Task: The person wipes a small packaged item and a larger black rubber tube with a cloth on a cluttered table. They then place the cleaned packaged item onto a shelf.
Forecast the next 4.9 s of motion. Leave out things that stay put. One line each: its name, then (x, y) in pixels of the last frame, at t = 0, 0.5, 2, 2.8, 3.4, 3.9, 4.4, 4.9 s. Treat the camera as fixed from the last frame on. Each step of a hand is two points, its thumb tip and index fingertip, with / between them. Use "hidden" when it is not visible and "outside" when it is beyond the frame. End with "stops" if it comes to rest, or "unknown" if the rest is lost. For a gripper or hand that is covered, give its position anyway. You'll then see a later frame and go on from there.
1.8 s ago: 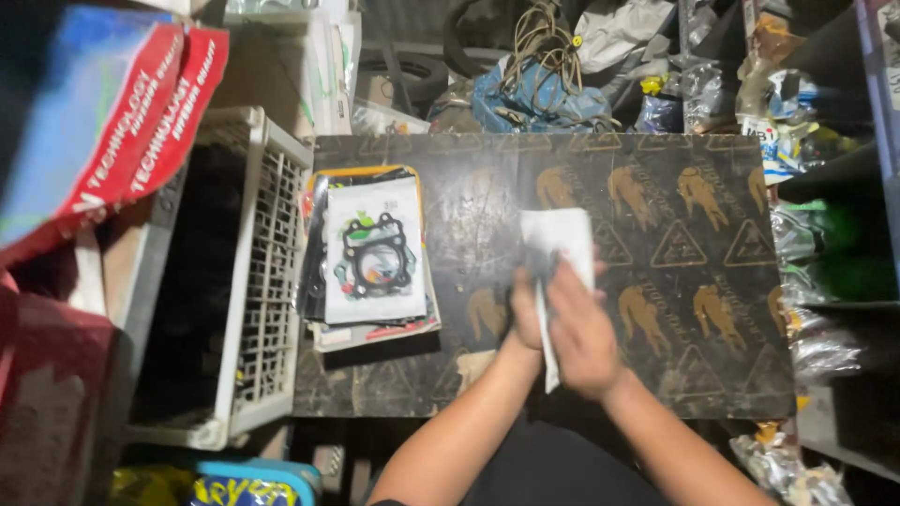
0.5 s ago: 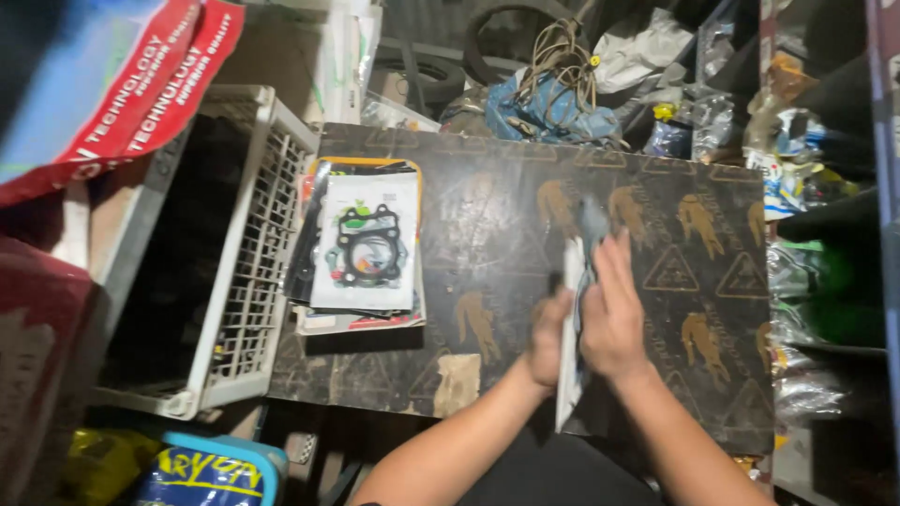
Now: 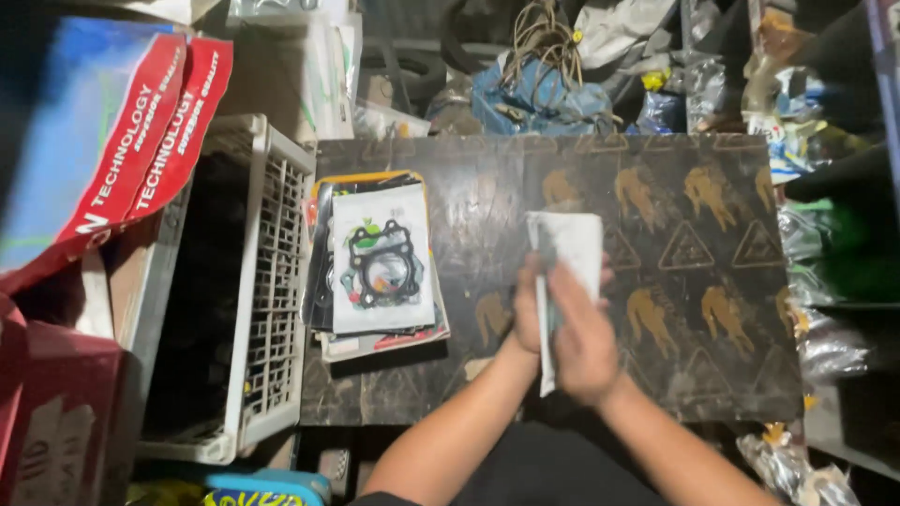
white packet with yellow gasket: (565, 284) (637, 295) (607, 237) (389, 246) (365, 258) (511, 237) (545, 224) (512, 187)
blue-grey cloth: (547, 267) (637, 257) (650, 320) (464, 262) (448, 283) (586, 273) (620, 316) (585, 311)
orange basket stacked with gasket packets: (375, 264) (375, 264) (375, 264) (375, 264) (367, 267) (502, 245) (529, 232) (498, 201)
left hand: (533, 253)/(585, 249) (594, 241)/(639, 252) (604, 238)/(551, 190) (365, 280)/(343, 249) (349, 295)/(303, 279) (489, 276)/(437, 253) (528, 291)/(477, 279) (488, 266)/(443, 253)
right hand: (563, 324)/(548, 279) (644, 312)/(639, 273) (635, 280)/(629, 270) (443, 267)/(446, 244) (422, 296)/(436, 268) (560, 277)/(566, 254) (591, 298)/(589, 276) (563, 275)/(565, 249)

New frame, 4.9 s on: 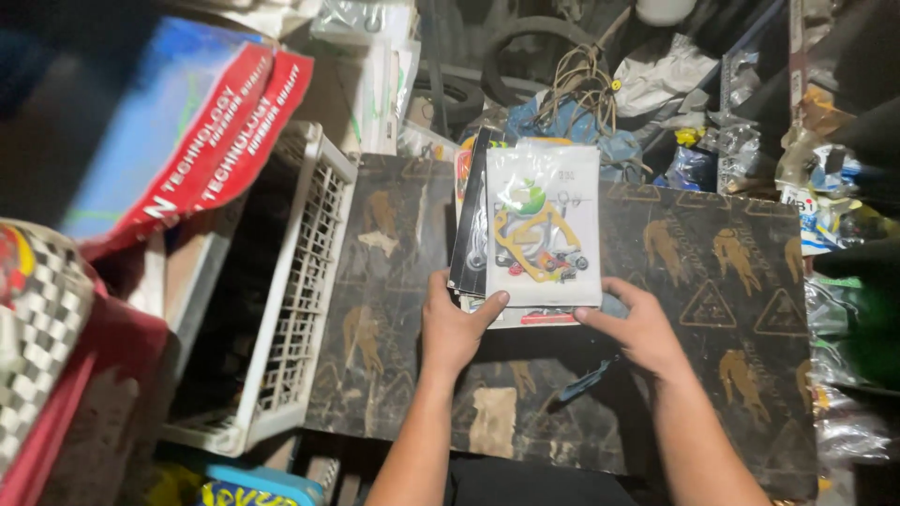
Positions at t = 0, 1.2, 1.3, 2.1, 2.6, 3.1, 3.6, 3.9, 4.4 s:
white packet with yellow gasket: (543, 225) (298, 20) (275, 15) (90, 15) outside outside stops
blue-grey cloth: (598, 358) (496, 165) (482, 159) (308, 59) (234, 91) (175, 86) (253, 102) (459, 138) (796, 270)
orange basket stacked with gasket packets: (526, 236) (295, 69) (277, 62) (125, 67) (83, 31) (57, 55) stops
left hand: (507, 299)/(464, 279) (248, 270)/(175, 199) (244, 262)/(179, 203) (136, 197)/(132, 195) (101, 129)/(89, 160) (99, 132)/(53, 153) (213, 130)/(165, 127) (423, 148)/(367, 109) (733, 238)/(706, 175)
right hand: (580, 318)/(585, 293) (473, 114)/(448, 66) (455, 100)/(427, 54) (245, 17)/(251, 2) (189, 29)/(207, 27) (116, 24)/(143, 17) (215, 60)/(239, 35) (457, 99)/(470, 66) (831, 249)/(854, 224)

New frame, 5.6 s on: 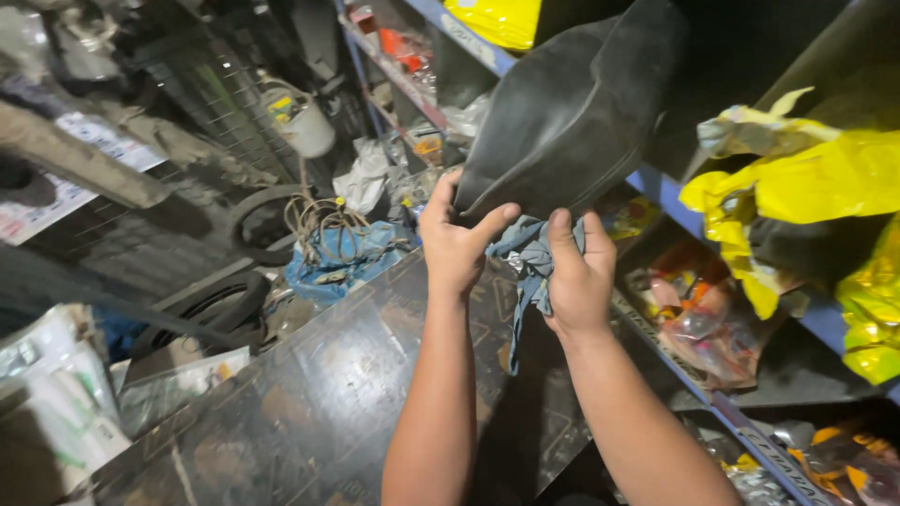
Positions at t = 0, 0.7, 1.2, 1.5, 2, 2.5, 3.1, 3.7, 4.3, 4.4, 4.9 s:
blue-grey cloth: (527, 260) (510, 297) (445, 358) (371, 408) (361, 428) (325, 503) outside (357, 485) (339, 378) (341, 386) (371, 370)
black rubber inner tube: (584, 119) (402, 248) (335, 334) (231, 405) (215, 428) (230, 461) outside (326, 410) (375, 373) (371, 366) (389, 357)
left hand: (522, 208)/(482, 173) (373, 332)/(342, 327) (283, 441)/(252, 431) outside/(203, 487) (233, 489)/(181, 423) (232, 450)/(216, 446) outside (293, 449)/(283, 444) (360, 403)/(340, 394) (358, 412)/(337, 399) (364, 441)/(329, 415)
right hand: (559, 214)/(551, 218) (608, 241)/(598, 230) (451, 274)/(458, 219) (360, 336)/(355, 291) (335, 359)/(331, 334) (277, 426)/(283, 399) outside (331, 430)/(341, 421) (332, 383)/(349, 360) (330, 396)/(337, 375) (380, 384)/(371, 361)

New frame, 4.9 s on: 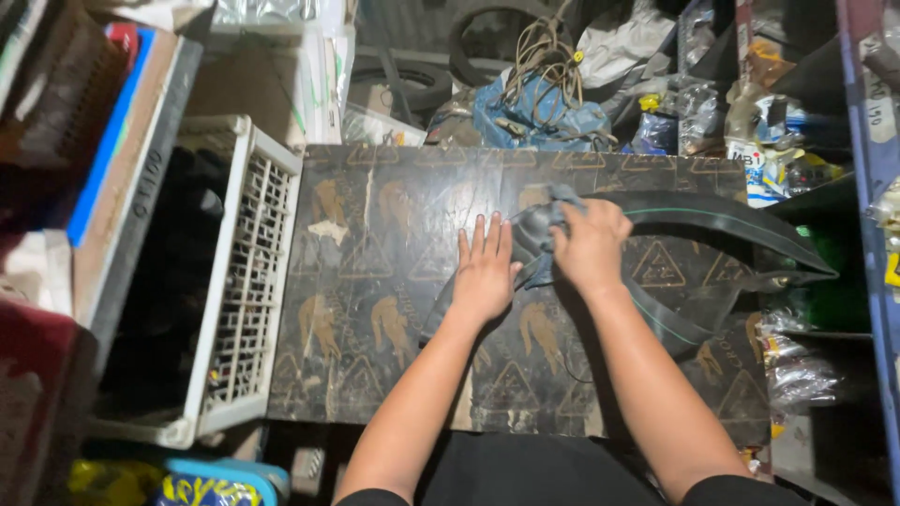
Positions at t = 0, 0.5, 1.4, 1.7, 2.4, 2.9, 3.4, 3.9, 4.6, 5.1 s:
blue-grey cloth: (554, 218) (538, 218) (533, 227) (545, 208) (565, 221) (548, 225) (531, 235) (584, 207) (541, 225) (540, 218)
black rubber inner tube: (633, 218) (620, 218) (631, 212) (612, 221) (637, 218) (639, 215) (617, 222) (652, 213) (625, 204) (627, 199)
left hand: (519, 267)/(504, 226) (514, 265)/(501, 226) (523, 261)/(506, 221) (519, 261)/(505, 222) (523, 265)/(507, 223) (523, 262)/(507, 223) (519, 264)/(504, 223) (535, 283)/(519, 231) (532, 282)/(514, 231) (528, 290)/(511, 237)
right hand: (552, 235)/(561, 211) (545, 244)/(550, 220) (553, 240)/(550, 215) (542, 246)/(532, 218) (581, 220)/(582, 208) (561, 236)/(560, 208) (541, 252)/(532, 225) (590, 222)/(593, 195) (547, 238)/(546, 216) (543, 231)/(547, 213)

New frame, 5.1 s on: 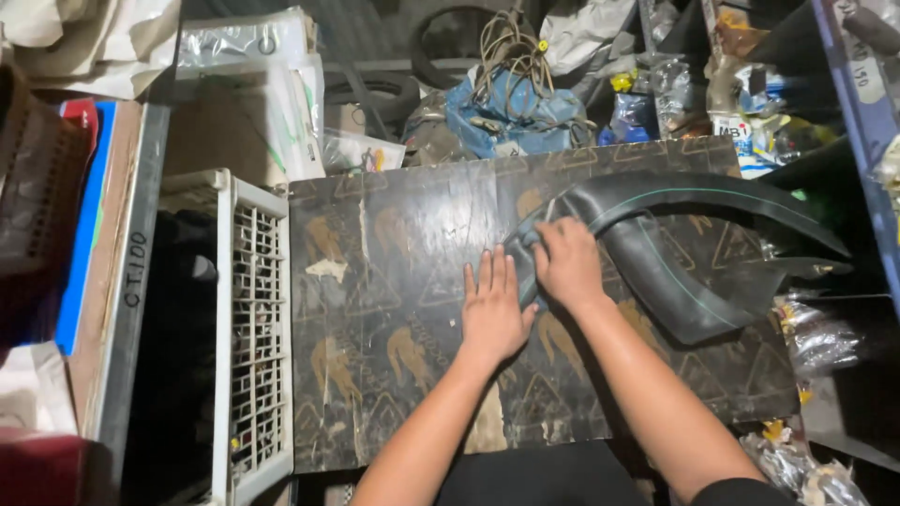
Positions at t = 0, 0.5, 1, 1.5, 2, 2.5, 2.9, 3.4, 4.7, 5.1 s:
blue-grey cloth: (533, 238) (535, 253) (534, 237) (552, 211) (553, 208) (537, 233) (569, 208) (563, 213) (562, 196) (518, 235)
black rubber inner tube: (616, 208) (628, 203) (616, 210) (630, 200) (638, 196) (613, 208) (644, 204) (647, 202) (635, 194) (628, 192)
left hand: (535, 313)/(507, 262) (544, 297)/(520, 252) (542, 298)/(519, 247) (544, 299)/(519, 247) (547, 293)/(517, 243) (538, 297)/(514, 248) (544, 301)/(516, 251) (549, 301)/(517, 251) (531, 297)/(508, 251) (541, 287)/(514, 247)
right hand: (538, 250)/(539, 232) (533, 262)/(535, 240) (540, 254)/(547, 233) (557, 230)/(567, 219) (563, 222)/(572, 220) (543, 250)/(551, 242) (583, 231)/(589, 220) (578, 236)/(573, 217) (575, 221)/(578, 196) (535, 248)/(534, 236)

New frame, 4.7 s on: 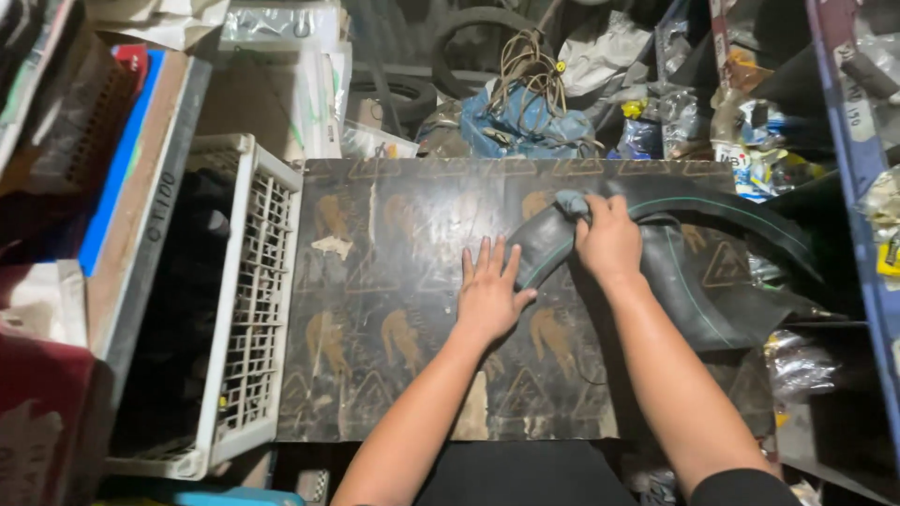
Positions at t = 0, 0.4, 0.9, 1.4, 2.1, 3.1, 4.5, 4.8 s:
blue-grey cloth: (571, 205) (526, 237) (544, 227) (563, 210) (579, 195) (572, 229) (533, 230) (564, 242)
black rubber inner tube: (643, 208) (636, 205) (635, 207) (643, 211) (662, 202) (668, 212) (620, 192) (621, 195)
left hand: (533, 297)/(515, 251) (544, 289)/(521, 248) (541, 290)/(519, 246) (536, 295)/(516, 251) (549, 291)/(517, 244) (551, 301)/(531, 253) (510, 280)/(500, 244) (526, 288)/(507, 245)
right hand: (582, 230)/(586, 206) (540, 252)/(541, 240) (555, 236)/(565, 237) (568, 228)/(575, 227) (585, 214)/(590, 207) (574, 244)/(579, 234) (542, 242)/(541, 229) (572, 250)/(581, 234)

